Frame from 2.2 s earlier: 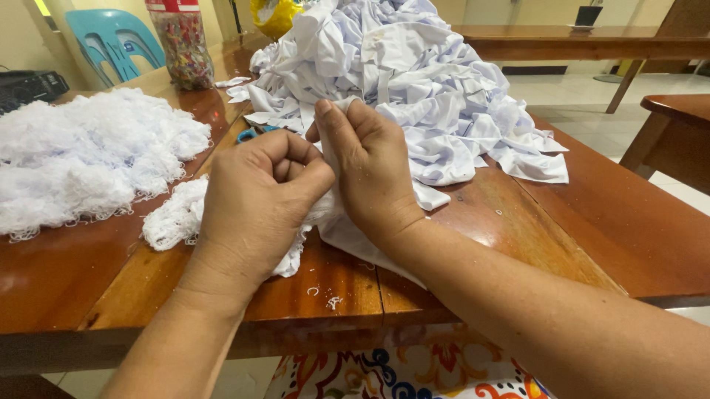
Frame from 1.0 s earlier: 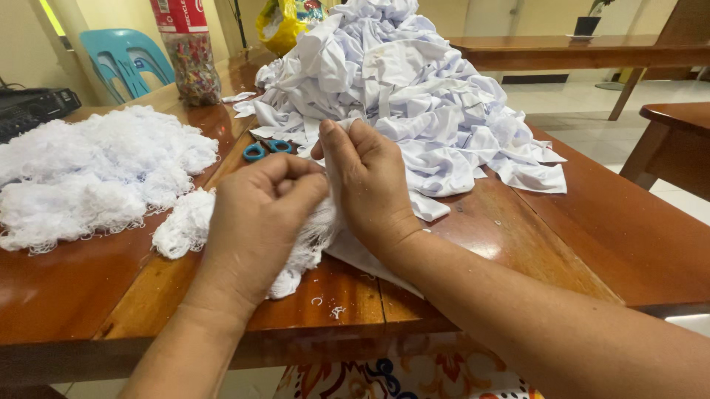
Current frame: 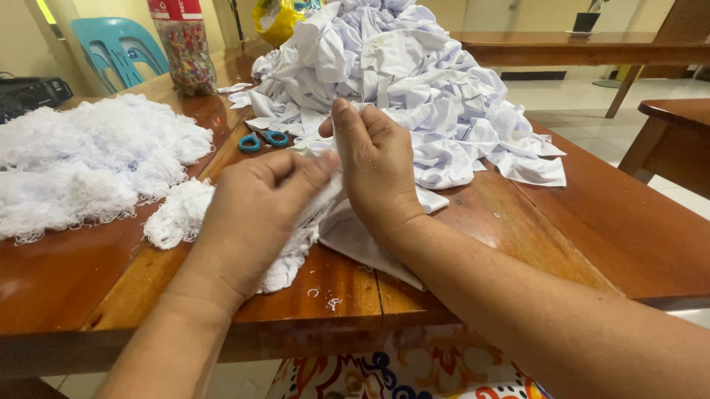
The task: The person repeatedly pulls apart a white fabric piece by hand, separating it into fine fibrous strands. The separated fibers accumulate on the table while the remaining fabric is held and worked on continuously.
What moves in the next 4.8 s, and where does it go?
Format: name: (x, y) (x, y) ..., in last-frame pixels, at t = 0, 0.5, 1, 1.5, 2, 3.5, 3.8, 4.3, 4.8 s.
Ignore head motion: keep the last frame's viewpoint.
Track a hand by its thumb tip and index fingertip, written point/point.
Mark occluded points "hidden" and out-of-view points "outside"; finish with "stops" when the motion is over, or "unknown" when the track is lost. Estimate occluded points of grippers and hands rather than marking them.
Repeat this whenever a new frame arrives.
white fabric strip with frayed end: (332, 197) (334, 192) (329, 190) (318, 143) (327, 140) (330, 145) (353, 143) (324, 126) (333, 125)
left hand: (322, 161)/(328, 180) (329, 157)/(320, 200) (321, 167)/(312, 199) (292, 136)/(307, 168) (314, 149)/(328, 159) (301, 134)/(312, 161) (300, 161)/(290, 203) (226, 128)/(234, 136) (320, 159)/(320, 170)
right hand: (341, 104)/(326, 137) (341, 105)/(326, 138) (331, 105)/(314, 130) (319, 81)/(306, 106) (333, 103)/(327, 130) (345, 112)/(337, 133) (368, 114)/(366, 129) (355, 99)/(361, 117) (355, 85)/(352, 123)

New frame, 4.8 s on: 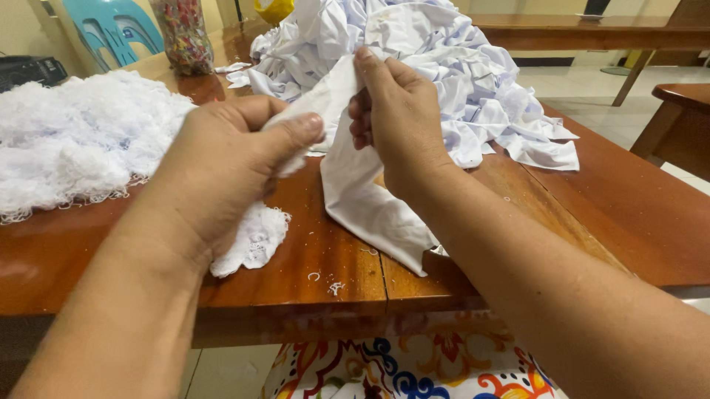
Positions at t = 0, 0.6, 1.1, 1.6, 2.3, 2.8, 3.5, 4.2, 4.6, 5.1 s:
white fabric strip with frayed end: (336, 91) (344, 116) (324, 113) (343, 126) (309, 92) (306, 122) (328, 120) (336, 170) (334, 183) (331, 182)
left hand: (322, 125)/(322, 139) (354, 153)/(346, 149) (282, 96)/(293, 126) (297, 165)/(290, 172) (318, 107)/(322, 108) (292, 147)/(311, 81) (318, 164)/(304, 182) (327, 127)/(331, 137) (336, 135)/(329, 149) (328, 133)/(325, 147)
right hand: (361, 48)/(356, 90) (359, 59)/(344, 99) (338, 70)/(327, 106) (360, 83)/(347, 102) (320, 63)/(306, 99) (309, 89)/(292, 111) (337, 68)/(314, 97) (345, 54)/(320, 97) (337, 52)/(311, 103) (332, 55)/(306, 105)

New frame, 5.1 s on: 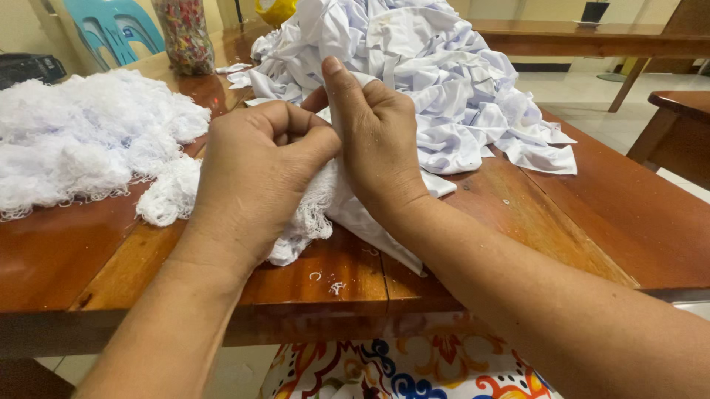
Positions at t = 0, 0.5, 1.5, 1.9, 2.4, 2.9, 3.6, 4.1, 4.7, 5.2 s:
white fabric strip with frayed end: (331, 186) (330, 175) (327, 175) (329, 178) (331, 177) (328, 175) (335, 189) (337, 179) (339, 143) (352, 148)
left hand: (329, 138)/(325, 152) (323, 136)/(312, 147) (289, 128)/(291, 142) (316, 144)/(315, 158) (317, 148)/(311, 157) (294, 141)/(292, 149) (340, 147)/(334, 172) (326, 133)/(325, 162) (329, 134)/(319, 173) (354, 190)/(353, 187)
right hand: (334, 62)/(308, 111) (334, 67)/(315, 112) (340, 66)/(321, 117) (336, 69)/(319, 119) (332, 69)/(318, 119) (336, 69)/(319, 120) (343, 68)/(323, 115) (346, 65)/(329, 112) (342, 87)/(332, 118) (361, 87)/(348, 107)

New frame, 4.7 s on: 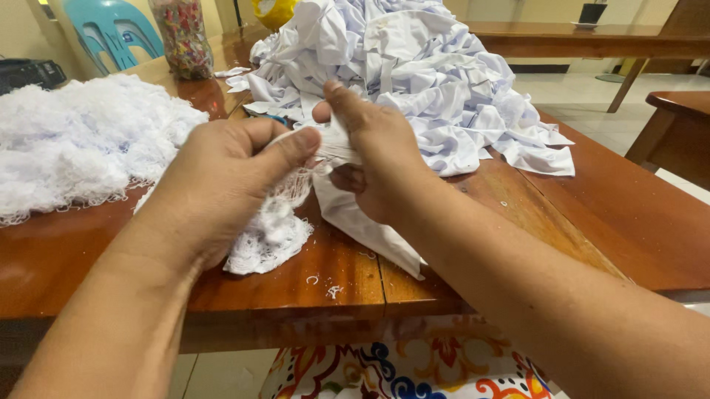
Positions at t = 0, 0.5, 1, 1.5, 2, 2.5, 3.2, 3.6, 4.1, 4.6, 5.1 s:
white fabric strip with frayed end: (333, 144) (346, 149) (351, 148) (334, 145) (303, 130) (300, 130) (325, 171) (325, 181) (320, 168) (315, 179) (318, 179)
left hand: (322, 135)/(313, 174) (348, 191)/(347, 188) (270, 219)/(246, 218) (331, 113)/(333, 137) (290, 157)/(317, 102) (299, 157)/(293, 157) (299, 131)/(313, 137) (321, 134)/(312, 152) (267, 127)/(264, 133) (299, 138)/(294, 150) (296, 132)/(303, 145)
right hand: (335, 88)/(326, 119) (354, 88)/(341, 108) (369, 93)/(358, 103) (328, 82)/(317, 114) (308, 88)/(293, 133) (311, 93)/(296, 120) (331, 69)/(316, 105) (318, 76)/(306, 111) (323, 74)/(309, 109) (311, 86)/(300, 117) (315, 84)/(304, 117)

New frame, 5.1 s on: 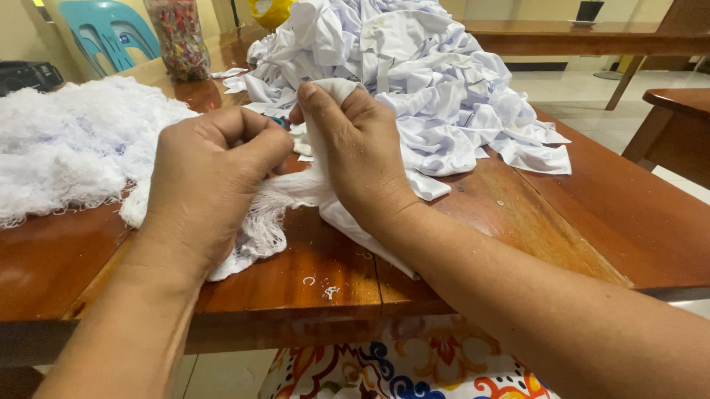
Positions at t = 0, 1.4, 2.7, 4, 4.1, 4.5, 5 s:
white fabric strip with frayed end: (314, 183) (313, 172) (289, 132) (268, 122) (274, 123) (270, 119) (264, 143)
left hand: (291, 137)/(298, 150) (280, 136)/(279, 144) (290, 95)/(319, 104) (267, 121)/(268, 135) (255, 121)/(256, 138) (265, 120)/(277, 135) (261, 112)/(271, 125)
right hand: (309, 89)/(299, 122) (312, 85)/(299, 118) (328, 78)/(312, 127) (284, 136)/(269, 89) (286, 141)/(270, 92) (285, 147)/(271, 95) (284, 155)/(265, 92)

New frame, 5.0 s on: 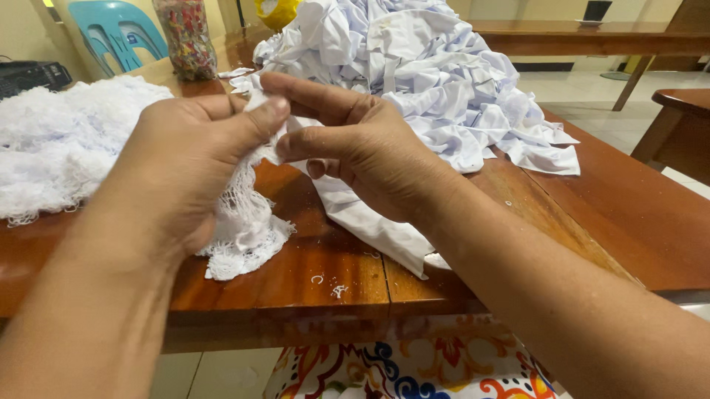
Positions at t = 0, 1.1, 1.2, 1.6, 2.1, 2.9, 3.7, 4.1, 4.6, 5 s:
white fabric strip with frayed end: (270, 135) (271, 119) (274, 131) (270, 115) (271, 117) (284, 119) (302, 113) (286, 115) (323, 66) (328, 94)
left hand: (267, 103)/(277, 117) (261, 77)/(267, 114) (268, 99)/(272, 136) (245, 88)/(258, 107) (257, 80)/(261, 81) (276, 111)/(274, 131) (303, 179)/(304, 178) (282, 122)/(284, 130) (309, 86)/(335, 67) (322, 188)/(354, 147)
right hand: (290, 147)/(271, 83) (298, 146)/(271, 82) (301, 146)/(277, 80) (296, 144)/(267, 76) (299, 150)/(265, 72) (308, 120)/(290, 82) (327, 118)/(307, 71) (335, 85)/(312, 96) (384, 11)/(339, 73) (352, 42)/(337, 61)

